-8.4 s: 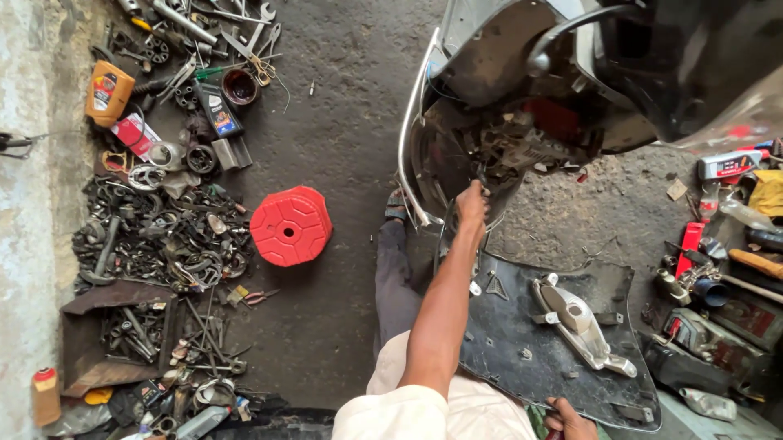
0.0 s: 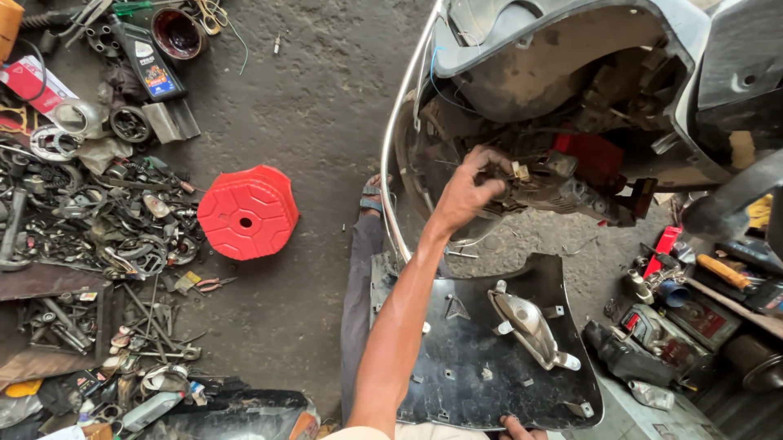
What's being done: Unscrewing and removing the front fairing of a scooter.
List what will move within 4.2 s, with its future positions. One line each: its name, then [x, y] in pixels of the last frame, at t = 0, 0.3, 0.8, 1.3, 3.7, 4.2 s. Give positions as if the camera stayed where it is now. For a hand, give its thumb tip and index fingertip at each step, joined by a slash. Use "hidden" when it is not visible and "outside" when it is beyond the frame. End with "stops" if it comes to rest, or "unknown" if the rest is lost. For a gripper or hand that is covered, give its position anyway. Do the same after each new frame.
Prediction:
black scooter front fairing: [487, 348] [485, 344] [477, 339] [479, 339] [548, 409] [568, 377]
wiring harness with connector: [508, 172] [518, 181] [515, 167] [534, 145] hidden hidden
left hand: [503, 183]/[507, 172] [516, 195]/[510, 182] [530, 171]/[523, 163] [530, 163]/[536, 137] [521, 278]/[504, 257] outside/[637, 437]
right hand: [511, 420]/[514, 409] [501, 411]/[505, 403] [489, 412]/[492, 410] [490, 413]/[503, 398] outside outside

